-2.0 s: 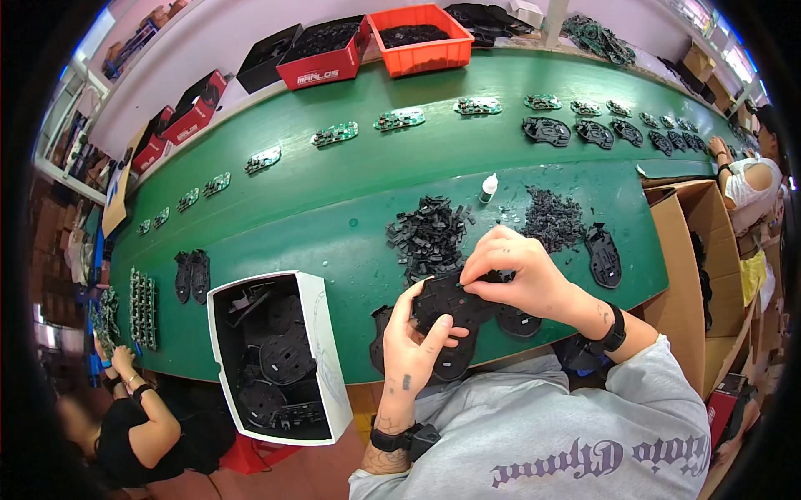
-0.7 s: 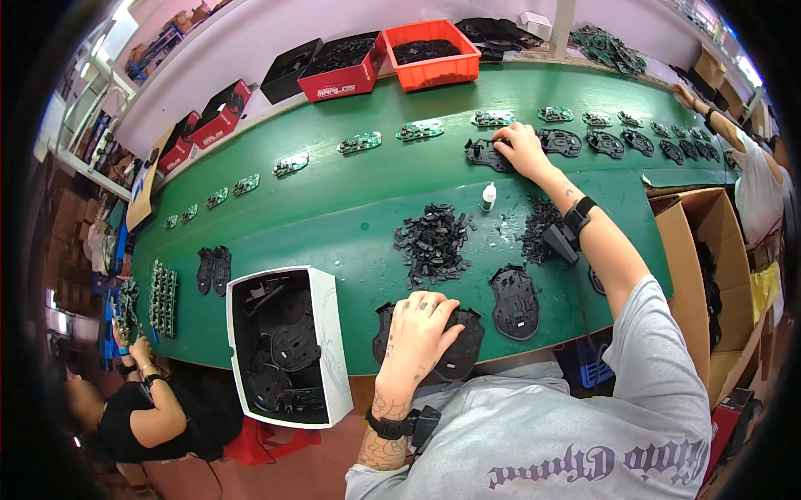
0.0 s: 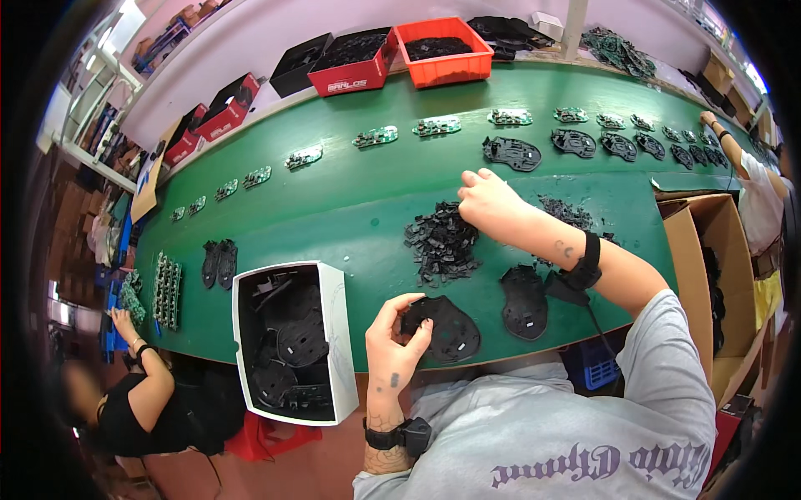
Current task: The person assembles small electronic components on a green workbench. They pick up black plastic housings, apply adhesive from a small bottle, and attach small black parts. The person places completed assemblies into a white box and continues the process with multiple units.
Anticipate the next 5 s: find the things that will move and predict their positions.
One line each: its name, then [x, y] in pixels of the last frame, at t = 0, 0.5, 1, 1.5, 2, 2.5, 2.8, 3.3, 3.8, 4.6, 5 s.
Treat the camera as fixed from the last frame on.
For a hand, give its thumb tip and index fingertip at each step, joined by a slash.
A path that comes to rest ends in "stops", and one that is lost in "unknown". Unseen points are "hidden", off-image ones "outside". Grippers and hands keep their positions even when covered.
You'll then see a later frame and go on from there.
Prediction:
black plastic mouse housing: [441, 329] [426, 332] [423, 329] [415, 303] [417, 298] [445, 141] [444, 163] [436, 163] stops
black plastic mouse housing: [395, 333] [395, 333] [395, 333] [395, 333] [395, 333] [395, 333] [390, 334] [394, 330] [394, 337] [400, 296] [399, 289]
left hand: [432, 323]/[420, 297] [412, 321]/[398, 300] [407, 320]/[394, 299] [412, 297]/[396, 273] [417, 293]/[399, 263] [372, 314]/[364, 288] [390, 327]/[378, 299] [385, 319]/[378, 298] [384, 329]/[375, 309] [392, 298]/[376, 278] [394, 294]/[375, 271]
right hand: [480, 219]/[480, 217] [480, 194]/[481, 193] [464, 204]/[463, 200] [436, 291]/[436, 280] [441, 289]/[425, 281] [454, 133]/[447, 122] [451, 153]/[445, 145] [463, 227]/[465, 220] [468, 221]/[471, 216] [416, 272]/[408, 265] [402, 272]/[394, 258]

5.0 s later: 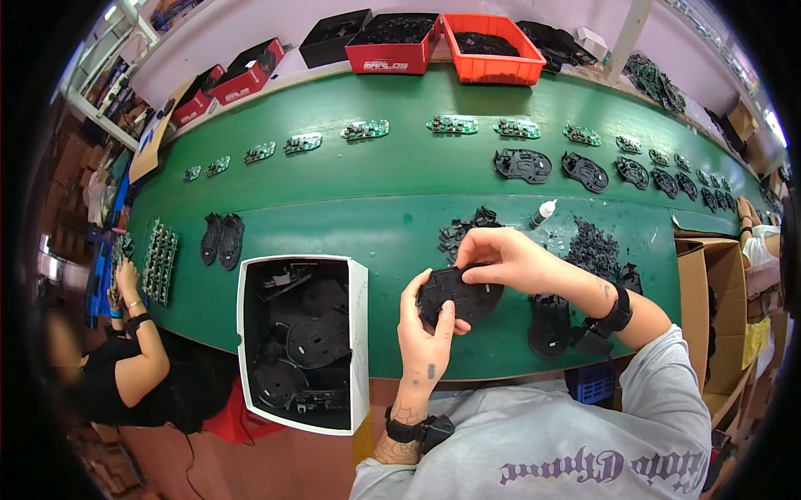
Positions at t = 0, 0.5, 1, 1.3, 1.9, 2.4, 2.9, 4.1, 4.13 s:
black plastic mouse housing: [459, 297] [425, 225] [444, 154] [472, 159] stops
black plastic mouse housing: [548, 325] [548, 325] [548, 325] [548, 325] [548, 325] [548, 325] [552, 325] [493, 320] [493, 321]
left hand: [451, 302]/[429, 273] [414, 406]/[392, 349] unknown
right hand: [466, 279]/[456, 262] [427, 206]/[416, 198] [459, 141]/[456, 134] [457, 126]/[462, 117] [558, 257]/[550, 249] [641, 279]/[634, 276] [543, 261]/[540, 245] [518, 313]/[519, 303] [516, 315]/[518, 303]

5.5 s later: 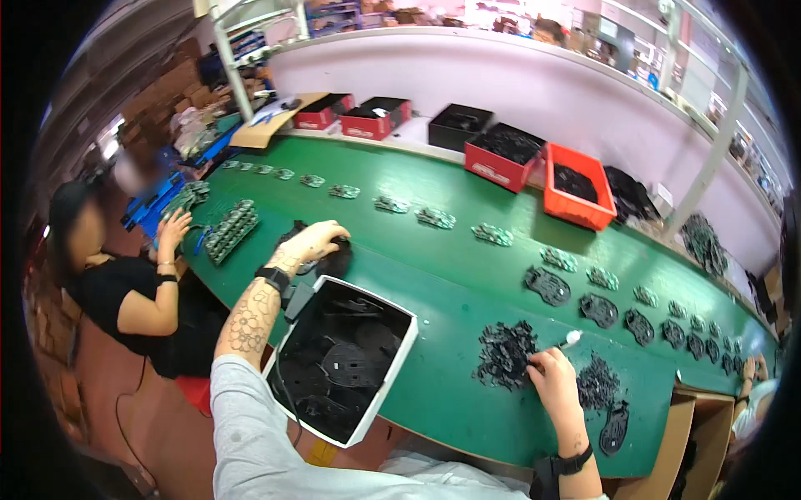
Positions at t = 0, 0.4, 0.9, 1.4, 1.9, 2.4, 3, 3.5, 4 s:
black plastic mouse housing: [613, 427] [613, 427] [613, 427] [633, 415] [513, 369] [454, 372] [466, 375] [454, 374] [358, 247]
left hand: [337, 249]/[345, 237] [325, 233]/[336, 211] [611, 408]/[608, 399] [635, 400]/[639, 382] [500, 351]/[491, 324] [441, 353]/[431, 331] [452, 361]/[438, 336] [451, 356]/[437, 334] [359, 234]/[364, 217]
right hand: [529, 369]/[532, 361] [523, 363]/[531, 359] [531, 381]/[538, 370] [540, 382]/[545, 362] [539, 368]/[540, 360] [537, 360]/[537, 352] [488, 378]/[489, 372] [469, 366]/[460, 352] [552, 384]/[546, 382]

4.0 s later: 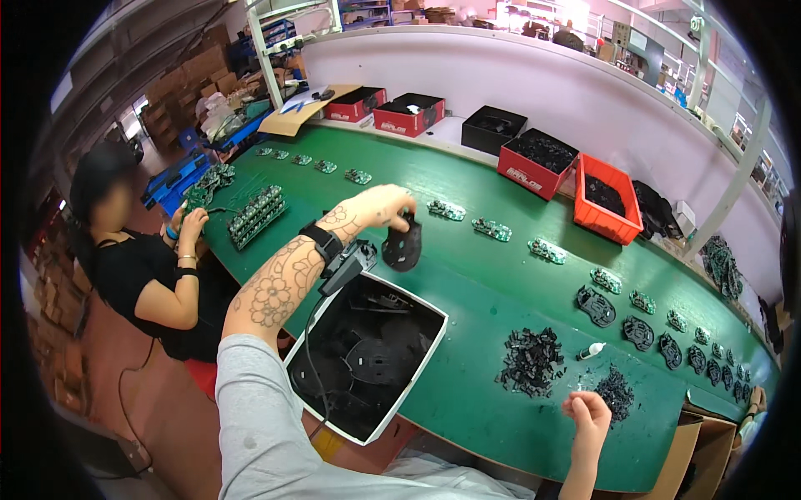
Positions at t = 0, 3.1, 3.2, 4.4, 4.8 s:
black plastic mouse housing: [402, 244] [394, 259] stops
black plastic mouse housing: hidden hidden hidden [363, 329] [511, 423]
black plastic mouse housing: hidden [331, 363] [331, 362] [355, 308] [503, 431]
left hand: [403, 230]/[409, 214] [312, 408]/[298, 381] [312, 408]/[298, 382] [302, 398]/[300, 382] [477, 476]/[462, 417]
right hand: [577, 398]/[572, 396] [334, 398]/[329, 327] [333, 398]/[329, 328] [369, 324]/[402, 264] [505, 454]/[548, 400]

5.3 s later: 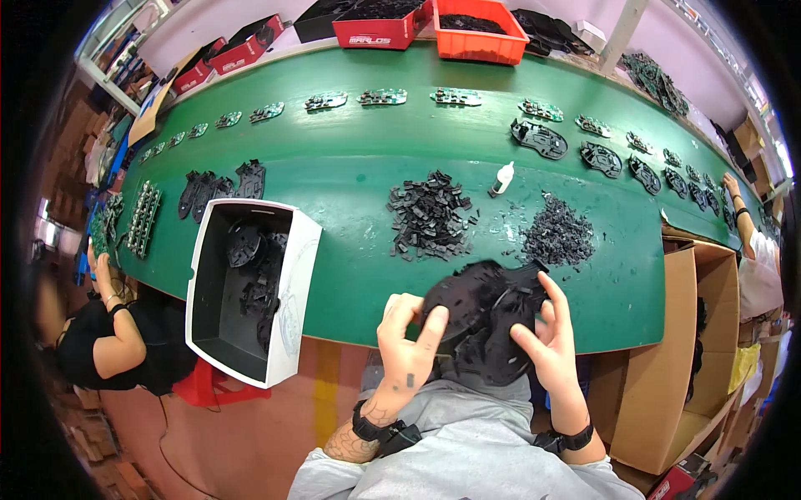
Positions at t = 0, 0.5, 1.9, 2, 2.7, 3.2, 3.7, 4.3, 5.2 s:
black plastic mouse housing: [461, 304] [373, 307] [358, 301] stops
black plastic mouse housing: [513, 322] [521, 303] [592, 303] [590, 293] stops
black plastic mouse housing: hidden [494, 349] [494, 349] [494, 349] [458, 371] [631, 306] [621, 293] stops
black plastic mouse housing: hidden hidden [462, 315] [462, 315] [462, 320] [417, 338] [446, 334] [425, 332] [391, 327]
black plastic mouse housing: hidden hidden [489, 278] [489, 278] [489, 278] [489, 278] [489, 278] [559, 318] [555, 312]
black plastic mouse housing: hidden [527, 257] [513, 249] [513, 249] [513, 249] [513, 249] [513, 249] [513, 249] [516, 283]
black plastic mouse housing: [491, 322] [472, 302] hidden hidden hidden [478, 326] [478, 326] [477, 329] [452, 328]
left hand: [441, 310]/[433, 310] [354, 332]/[343, 319] [474, 366]/[490, 351] [469, 377]/[486, 369] [449, 311]/[442, 279] [406, 324]/[399, 293] [449, 323]/[443, 282] [454, 317]/[463, 287] [512, 351]/[532, 328]
right hand: [514, 332]/[538, 275] [522, 311]/[545, 278] [598, 309]/[616, 290] [596, 311]/[612, 295] [470, 388]/[472, 368] [640, 310]/[647, 300] [540, 321]/[564, 287] [563, 333]/[568, 311] [565, 315]/[573, 293]

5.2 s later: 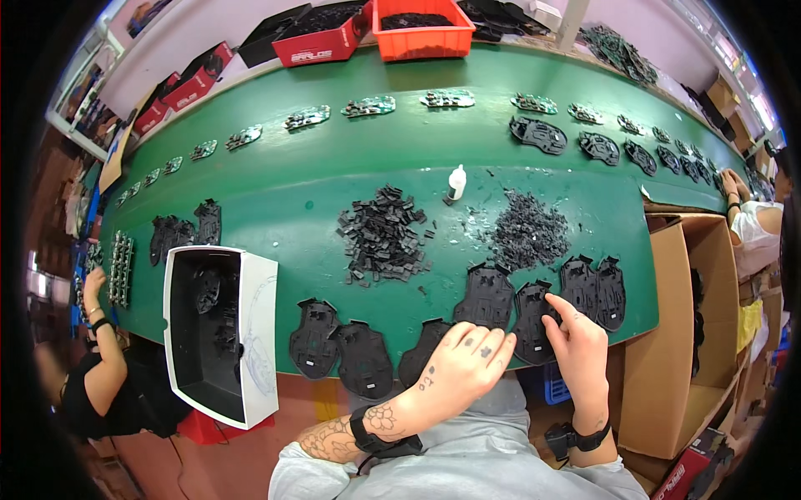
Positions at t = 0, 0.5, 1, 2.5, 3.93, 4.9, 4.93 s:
small white glue bottle: [456, 184] [457, 183] [631, 276] [619, 344] [606, 336] [578, 359] [573, 361]
black plastic mouse housing: [424, 351] [431, 344] [420, 321] stops
left hand: [492, 368]/[511, 341] [430, 375]/[430, 349] [464, 371]/[472, 347] [573, 394]/[587, 352] [551, 401]/[563, 365] [530, 403]/[544, 377] [522, 404]/[536, 378]
right hand: [548, 321]/[554, 297] [460, 207]/[463, 172] [627, 288]/[628, 252] [595, 341]/[613, 337] [593, 333]/[606, 334] [564, 360]/[579, 356] [552, 366]/[569, 361]

